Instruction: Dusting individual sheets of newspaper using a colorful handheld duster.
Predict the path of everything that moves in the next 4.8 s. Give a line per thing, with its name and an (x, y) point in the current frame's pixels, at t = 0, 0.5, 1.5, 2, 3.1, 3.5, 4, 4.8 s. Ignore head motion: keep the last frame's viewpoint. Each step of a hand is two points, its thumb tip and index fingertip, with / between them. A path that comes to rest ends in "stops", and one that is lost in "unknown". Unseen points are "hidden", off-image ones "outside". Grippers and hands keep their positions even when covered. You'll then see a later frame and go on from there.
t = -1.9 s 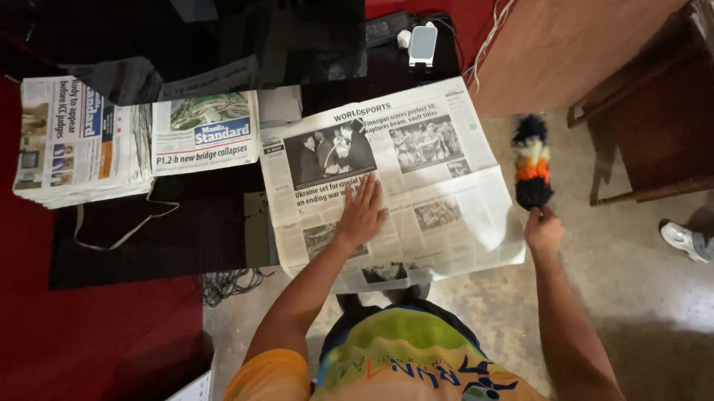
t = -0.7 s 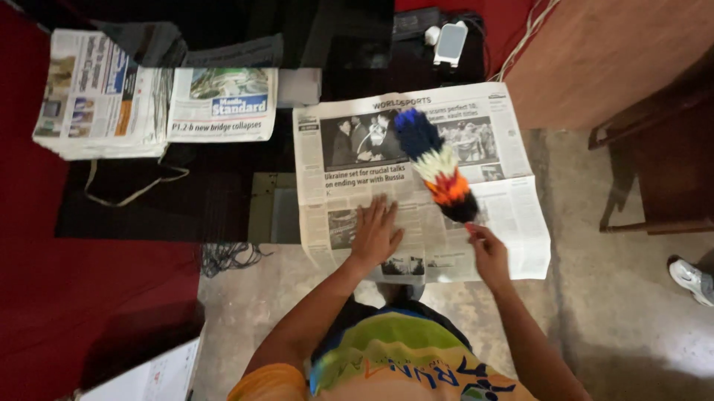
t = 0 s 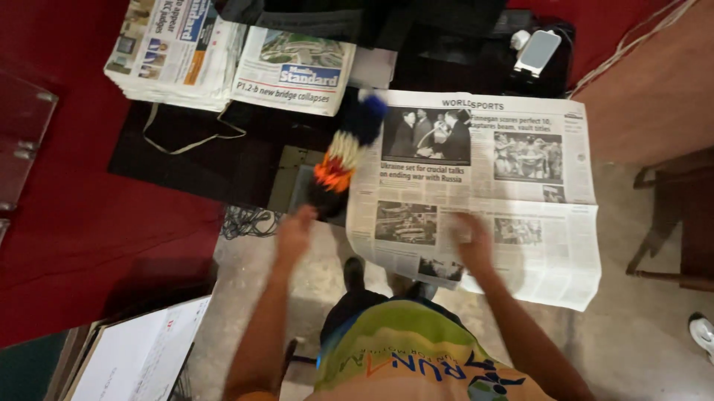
multicolored duster with red handle: (334, 175) (235, 152) (255, 151) stops
open newspaper with sports pages: (471, 196) (474, 201) (460, 208) (481, 198) (495, 176) (496, 181) (491, 184) (501, 194)
left hand: (313, 215)/(313, 217) (216, 182)/(209, 173) (345, 224)/(324, 219) (370, 190)/(358, 179) (541, 316)/(558, 311) (546, 302)/(549, 289) (522, 232)/(526, 229) (351, 185)/(354, 187)
right hand: (454, 232)/(454, 216) (590, 279)/(584, 284) (557, 304)/(555, 292) (566, 295)/(565, 283) (554, 288)/(533, 279) (573, 290)/(540, 274) (535, 289)/(536, 278) (556, 298)/(557, 285)

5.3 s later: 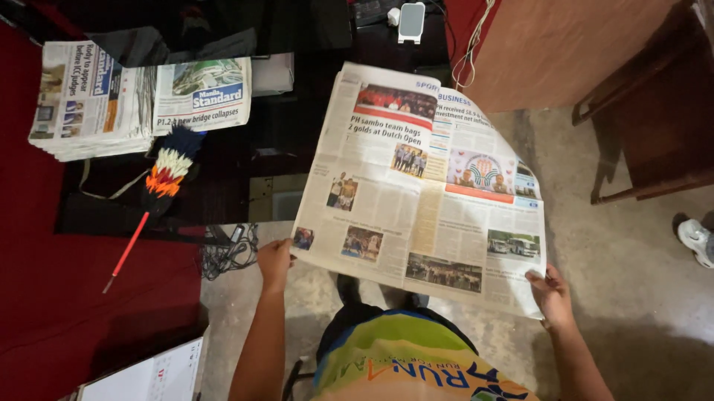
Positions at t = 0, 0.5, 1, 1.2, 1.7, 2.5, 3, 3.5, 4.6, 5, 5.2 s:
multicolored duster with red handle: (162, 185) (162, 185) (162, 185) (162, 185) (162, 185) (162, 185) (162, 185) (162, 185) (163, 201) (234, 225) (340, 247)
open newspaper with sports pages: (424, 187) (403, 196) (386, 176) (383, 179) (387, 184) (393, 182) (402, 182) (396, 180) (394, 172) (399, 175) (402, 172)
left hand: (288, 238)/(292, 243) (288, 257)/(274, 249) (375, 216)/(366, 185) (369, 220)/(360, 190) (397, 208)/(384, 177) (408, 142)/(387, 113) (421, 114)/(400, 82) (393, 193)/(376, 166) (145, 262)/(137, 263) (215, 287)/(216, 282) (284, 289)/(288, 275)
right hand: (529, 275)/(530, 260) (516, 259)/(515, 245) (505, 226)/(505, 211) (504, 228)/(504, 213) (508, 238)/(507, 222) (511, 245)/(512, 232) (510, 254)/(511, 240) (433, 209)/(441, 180) (394, 199)/(398, 171) (397, 190)/(407, 164) (403, 184)/(414, 159)

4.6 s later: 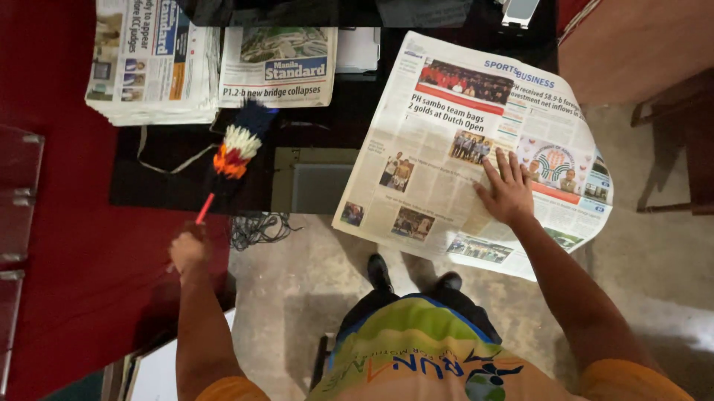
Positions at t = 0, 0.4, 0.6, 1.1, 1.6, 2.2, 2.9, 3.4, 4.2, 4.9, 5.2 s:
multicolored duster with red handle: (229, 164) (310, 198) (428, 234) (329, 176) (450, 198) (380, 165) (473, 194) (522, 252) (365, 166) (423, 145) (409, 145)
open newspaper with sports pages: (480, 158) (484, 163) (486, 159) (486, 143) (477, 144) (478, 147) (465, 139) (475, 157) (483, 157) stops
left hand: (204, 224)/(194, 225) (279, 258)/(278, 252) (351, 268)/(355, 254) (318, 249)/(315, 235) (390, 261)/(392, 240) (358, 231)/(354, 234) (396, 219)/(399, 205) (440, 261)/(440, 245) (349, 227)/(347, 230) (375, 199)/(378, 188) (373, 199)/(373, 192)
right hand: (476, 187)/(484, 158) (481, 179)/(494, 151) (487, 172)/(501, 146) (484, 170)/(498, 145) (484, 177)/(484, 152) (490, 162)/(502, 136) (579, 203)/(577, 196) (599, 201)/(604, 197) (495, 190)/(499, 168) stops

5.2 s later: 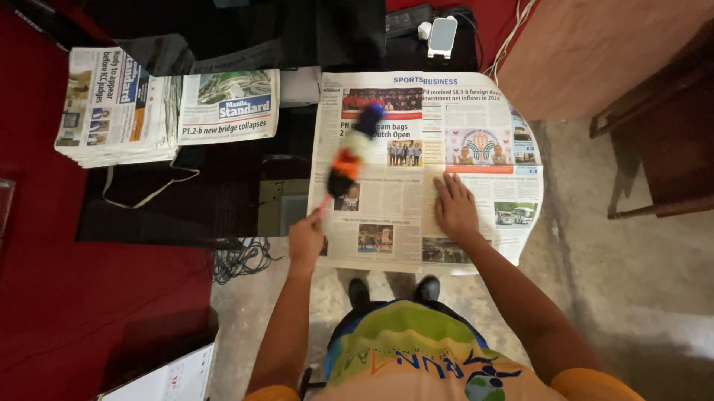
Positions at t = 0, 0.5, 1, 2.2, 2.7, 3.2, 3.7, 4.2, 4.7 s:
multicolored duster with red handle: (346, 165) (393, 164) (326, 136) (353, 143) (376, 182) (401, 190) (371, 174) (373, 222) (296, 199)
open newspaper with sports pages: (424, 170) (423, 174) (427, 181) (424, 182) (426, 179) (425, 179) (428, 174) (424, 155) (423, 154)
left hand: (323, 219)/(324, 213) (348, 216)/(350, 202) (316, 195)/(319, 185) (321, 189)/(323, 185) (330, 227)/(333, 228) (345, 231)/(349, 225) (320, 233)/(324, 218) (329, 276)/(335, 260) (280, 261)/(281, 250)
right hand: (438, 200)/(438, 179) (402, 213)/(404, 185) (408, 223)/(407, 195) (407, 223)/(406, 196) (407, 221)/(406, 193) (408, 223)/(411, 202) (410, 211)/(415, 186) (414, 189)/(409, 170) (415, 184)/(421, 164)

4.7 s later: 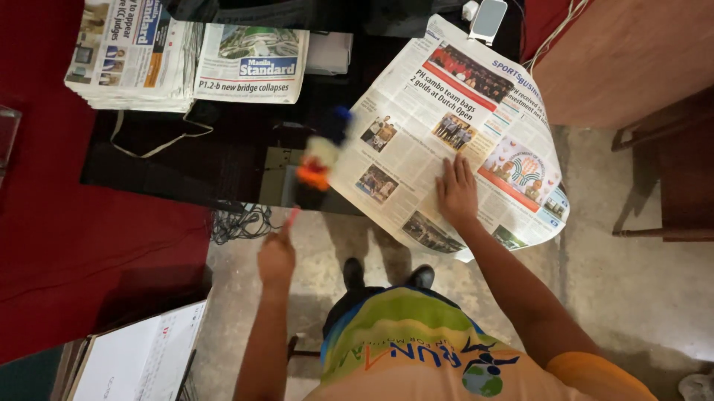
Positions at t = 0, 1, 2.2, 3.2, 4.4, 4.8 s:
multicolored duster with red handle: (314, 174) (386, 136) (388, 139) (517, 124) (463, 214) (486, 164)
open newspaper with sports pages: (453, 148) (410, 166) (399, 160) (391, 159) (400, 154) (400, 149)
left hand: (288, 235)/(290, 224) (349, 206)/(351, 195) (392, 182)/(383, 154) (387, 168)/(371, 142) (389, 162)/(374, 140) (389, 163)/(373, 140)
right hand: (438, 178)/(448, 159) (416, 222)/(406, 204) (428, 192)/(422, 171) (524, 188)/(522, 173) (532, 254)/(528, 244) (531, 231)/(527, 223)

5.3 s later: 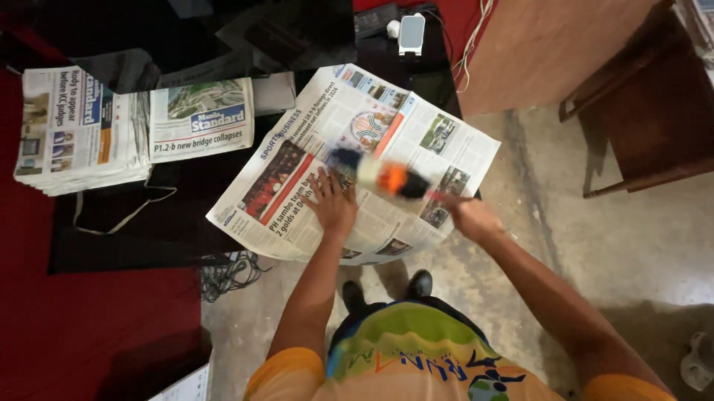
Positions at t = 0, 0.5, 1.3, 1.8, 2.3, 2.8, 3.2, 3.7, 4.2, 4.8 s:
multicolored duster with red handle: (392, 178) (393, 167) (394, 157) (451, 122) (508, 154) (529, 159) (508, 176) (510, 174) (444, 112) (378, 82)
open newspaper with sports pages: (357, 170) (356, 172) (363, 188) (363, 185) (375, 187) (374, 191) (363, 204) (369, 198) (375, 198) (375, 194)
left hand: (351, 185)/(329, 169) (351, 185)/(329, 168) (362, 211)/(350, 185) (362, 211)/(352, 183) (372, 209)/(367, 180) (440, 275)/(455, 257) (457, 297)/(474, 282) (457, 292)/(469, 280) (458, 276)/(457, 270) (470, 261)/(460, 250)
right hand: (460, 204)/(454, 200) (447, 192)/(438, 183) (441, 191)/(442, 193) (475, 175)/(478, 180) (496, 209)/(493, 211) (483, 215)/(500, 218) (476, 225)/(493, 227) (483, 220)/(493, 225) (499, 140)/(504, 136) (467, 98)/(473, 75)

